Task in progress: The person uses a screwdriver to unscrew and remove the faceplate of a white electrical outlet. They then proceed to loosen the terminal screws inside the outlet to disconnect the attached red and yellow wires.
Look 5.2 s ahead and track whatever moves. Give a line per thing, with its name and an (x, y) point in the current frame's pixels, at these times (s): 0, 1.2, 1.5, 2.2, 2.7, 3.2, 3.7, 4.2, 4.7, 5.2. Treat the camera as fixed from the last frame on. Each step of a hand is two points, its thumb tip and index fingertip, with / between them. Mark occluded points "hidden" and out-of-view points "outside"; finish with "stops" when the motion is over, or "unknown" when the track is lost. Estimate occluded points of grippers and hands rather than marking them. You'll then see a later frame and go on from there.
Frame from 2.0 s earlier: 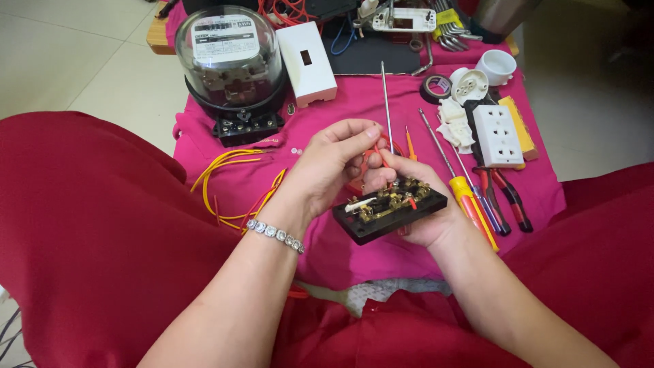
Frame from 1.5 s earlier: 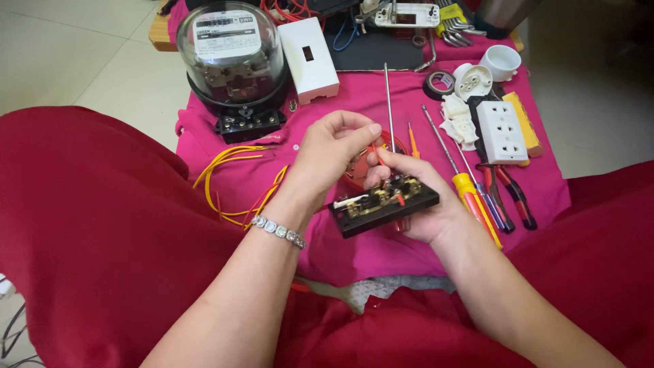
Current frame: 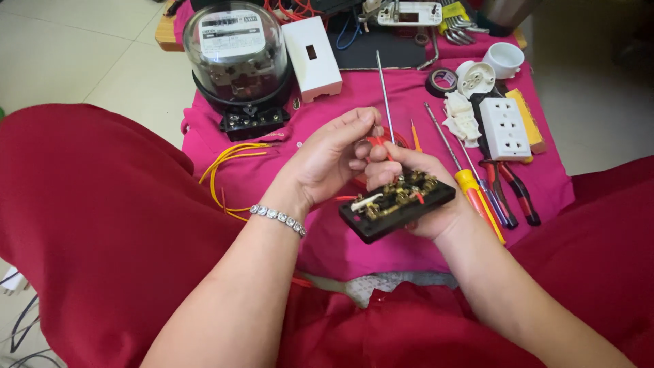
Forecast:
black electrical base with brass terminals: (396, 204) (394, 179) (406, 168) (390, 132) (372, 105) (327, 95) (339, 104) (346, 103) stops
long screwdriver with red handle: (391, 133) (415, 129) (445, 114) (424, 98) (448, 125) (424, 137) (427, 184) stops
long red wire: (376, 143) (390, 133) (392, 133) (389, 104) (374, 168) (307, 214) (262, 182) stops
left hand: (373, 112)/(381, 116) (381, 127)/(380, 122) (380, 122)/(385, 143) (376, 114)/(380, 112) (356, 107)/(356, 78) (323, 99)/(303, 77) (339, 123)/(332, 100) (343, 128)/(343, 101) stops
right hand: (389, 142)/(381, 148) (408, 130)/(394, 134) (427, 116)/(414, 120) (397, 129)/(401, 125) (427, 122)/(418, 126) (424, 163)/(423, 132) (442, 213)/(428, 178) (444, 209)/(426, 179) (446, 202)/(425, 178) (446, 201)/(423, 178)

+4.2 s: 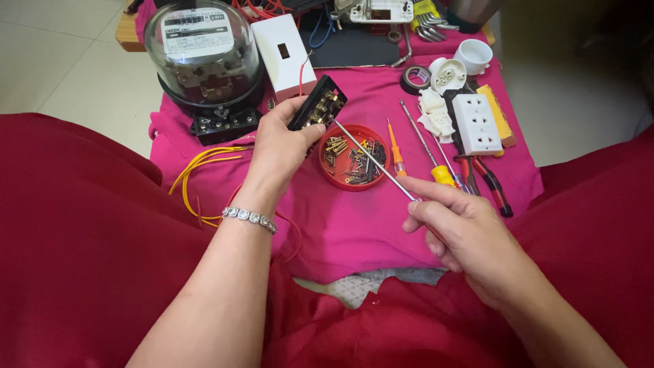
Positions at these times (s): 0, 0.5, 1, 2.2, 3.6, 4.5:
right hand: (418, 209)/(400, 179) (419, 203)/(399, 179) (419, 201)/(397, 179) (406, 208)/(398, 179) (404, 208)/(416, 204) (406, 212)/(418, 200)

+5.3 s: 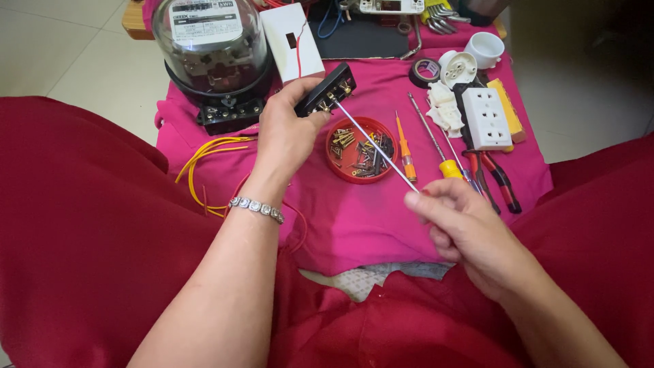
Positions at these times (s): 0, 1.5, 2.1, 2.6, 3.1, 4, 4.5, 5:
long red wire: (242, 181) (242, 183) (243, 181) (297, 212) stops
right hand: (413, 198)/(415, 199) (429, 183)/(405, 210) (424, 189)/(402, 210) (423, 189)/(404, 182) (423, 186)/(401, 182) (420, 195)/(396, 181) (422, 201)/(416, 167) (417, 202)/(407, 174)

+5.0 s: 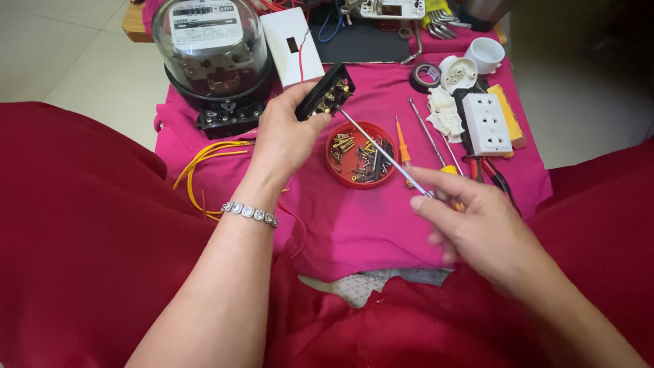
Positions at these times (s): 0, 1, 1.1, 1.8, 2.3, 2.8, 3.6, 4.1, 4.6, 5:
black electrical base with brass terminals: (326, 94) (311, 97) (312, 100) (328, 109) (331, 110) (341, 120) (358, 113) (371, 119) (367, 121) (365, 127)
long screwdriver with red handle: (407, 176) (382, 166) (381, 172) (398, 164) (401, 161) (400, 154) (415, 176) (415, 178) (426, 166) (425, 168)
long red wire: (294, 216) (295, 216) (294, 215) (243, 187) (243, 187) (243, 189) (302, 223) (290, 176) (306, 233) (307, 230)
left hand: (321, 119)/(322, 89) (318, 124)/(308, 91) (319, 127)/(311, 95) (336, 137)/(327, 98) (342, 129)/(326, 89) (341, 113)/(331, 97) (361, 141)/(350, 97) (375, 150)/(373, 104) (376, 136)/(363, 105) (372, 136)/(366, 104)
right hand: (417, 206)/(406, 177) (375, 173)/(374, 180) (373, 158)/(367, 175) (385, 159)/(379, 157) (387, 157)/(379, 152) (394, 148)/(381, 127) (383, 130)/(377, 135) (382, 134)/(390, 138) (387, 129)/(388, 131) (385, 131)/(388, 137)

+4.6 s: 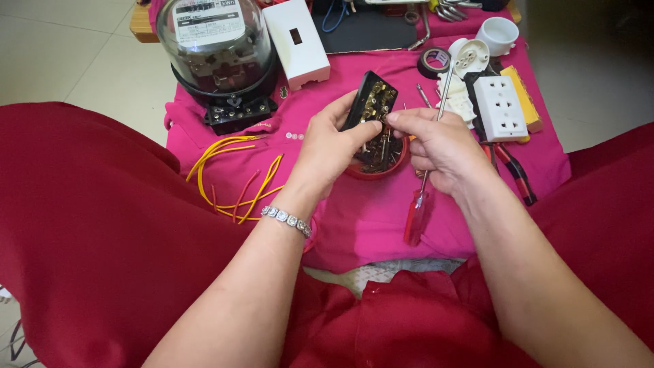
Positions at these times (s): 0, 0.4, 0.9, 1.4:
black electrical base with brass terminals: (370, 110) (369, 116) (365, 124) (366, 125)
long red wire: (313, 224) (313, 221) (311, 225) (293, 158)
left hand: (379, 125)/(367, 94) (375, 125)/(369, 93) (370, 129)/(366, 102) (371, 131)/(366, 108)
right hand: (390, 118)/(392, 119) (389, 120)/(393, 126) (384, 129)/(390, 129) (386, 140)/(389, 134)

